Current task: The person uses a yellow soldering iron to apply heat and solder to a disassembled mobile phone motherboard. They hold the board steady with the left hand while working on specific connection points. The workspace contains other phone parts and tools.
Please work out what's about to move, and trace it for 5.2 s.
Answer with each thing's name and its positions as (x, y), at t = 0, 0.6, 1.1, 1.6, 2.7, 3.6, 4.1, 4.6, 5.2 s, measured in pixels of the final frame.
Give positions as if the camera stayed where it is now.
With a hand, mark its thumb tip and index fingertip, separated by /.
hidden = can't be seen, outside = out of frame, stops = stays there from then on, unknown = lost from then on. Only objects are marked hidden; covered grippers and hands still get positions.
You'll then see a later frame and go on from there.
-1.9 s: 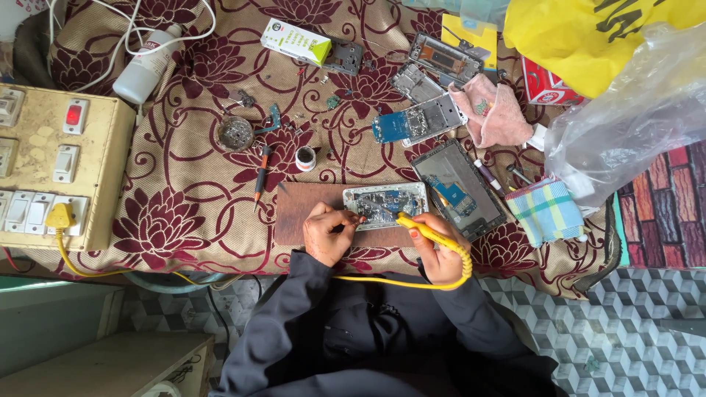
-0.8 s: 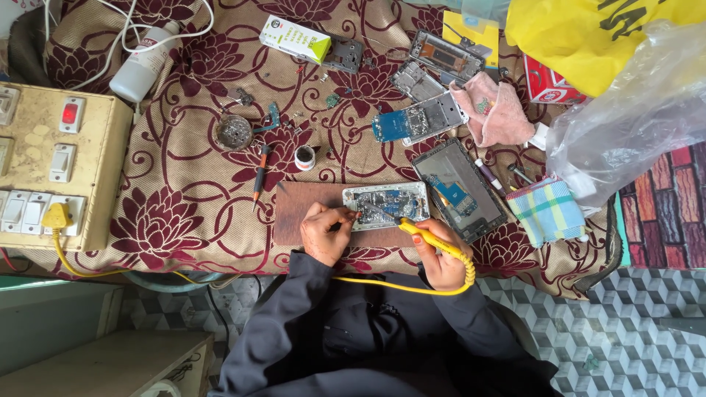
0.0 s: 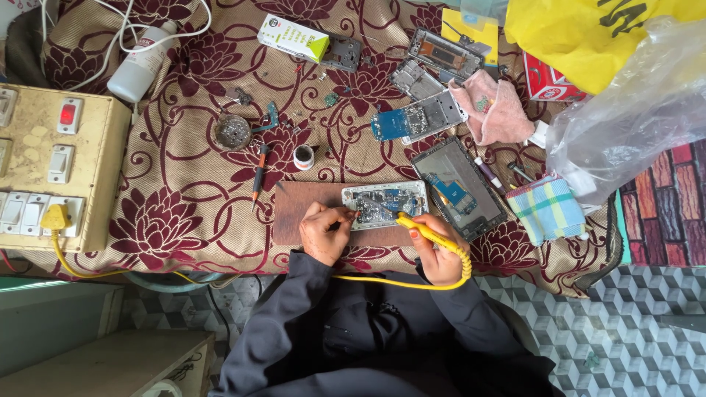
yellow soldering iron: (418, 227) (417, 229) (414, 234) (412, 237) (410, 244) (411, 236) (410, 238) (417, 244) (425, 237)
left hand: (348, 219)/(349, 218) (346, 219)/(348, 216) (346, 220)/(348, 216) (348, 218)/(346, 218) (338, 214)/(332, 221) (339, 215)/(333, 222) (340, 217)/(335, 223) (347, 214)/(341, 213) (339, 212)/(339, 207)
right hand: (413, 230)/(420, 217) (412, 231)/(419, 218) (409, 235)/(416, 222) (404, 239)/(411, 226) (401, 244)/(408, 231) (404, 237)/(411, 225) (404, 238)/(409, 228) (410, 244)/(416, 232) (420, 237)/(427, 226)

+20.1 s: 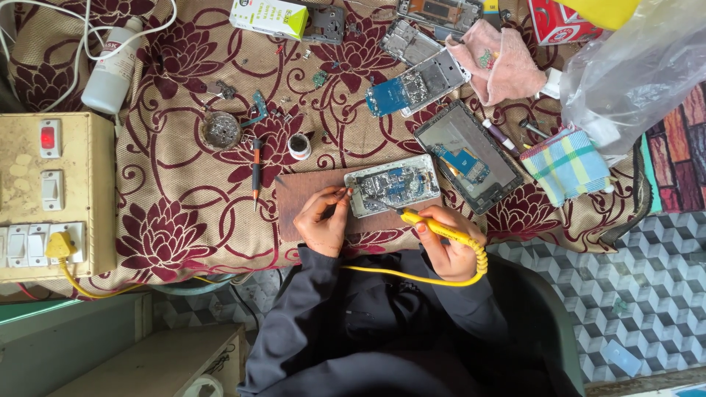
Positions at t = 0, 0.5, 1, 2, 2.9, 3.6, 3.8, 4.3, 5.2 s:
yellow soldering iron: (424, 222) (425, 225) (424, 226) (419, 228) (416, 234) (419, 231) (417, 232) (417, 231) (412, 224)
right hand: (419, 221)/(425, 211) (419, 222)/(425, 212) (418, 224)/(424, 214) (412, 227)/(420, 217) (407, 231)/(416, 222) (412, 229)/(420, 219) (410, 231)/(418, 221) (411, 230)/(419, 220) (404, 222)/(412, 213)

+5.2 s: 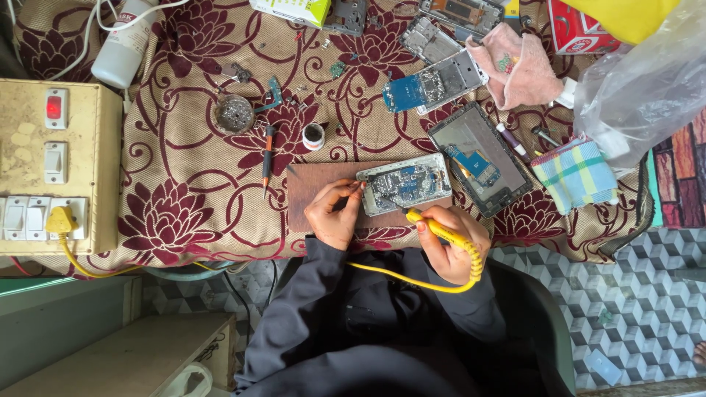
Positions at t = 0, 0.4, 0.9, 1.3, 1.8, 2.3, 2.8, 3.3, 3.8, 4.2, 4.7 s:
yellow soldering iron: (427, 222) (425, 219) (425, 220) (426, 221) (427, 223) (426, 227) (428, 225) (427, 224) (430, 228) (438, 235) (447, 245)
left hand: (358, 187)/(353, 188) (359, 187)/(353, 189) (360, 188)/(355, 188) (360, 187)/(355, 189) (360, 187)/(354, 187) (360, 186)/(354, 188) (359, 186)/(354, 187) (362, 187)/(354, 189) (347, 184)/(338, 186) (344, 187)/(341, 181) (370, 201)/(356, 171)
right hand: (418, 219)/(428, 211) (417, 218)/(426, 209) (418, 217)/(427, 209) (419, 219)/(428, 211) (419, 220)/(428, 213) (419, 223)/(427, 216) (420, 222)/(430, 214) (420, 221)/(429, 214) (420, 223)/(431, 215) (430, 232)/(439, 225) (440, 241)/(450, 232)

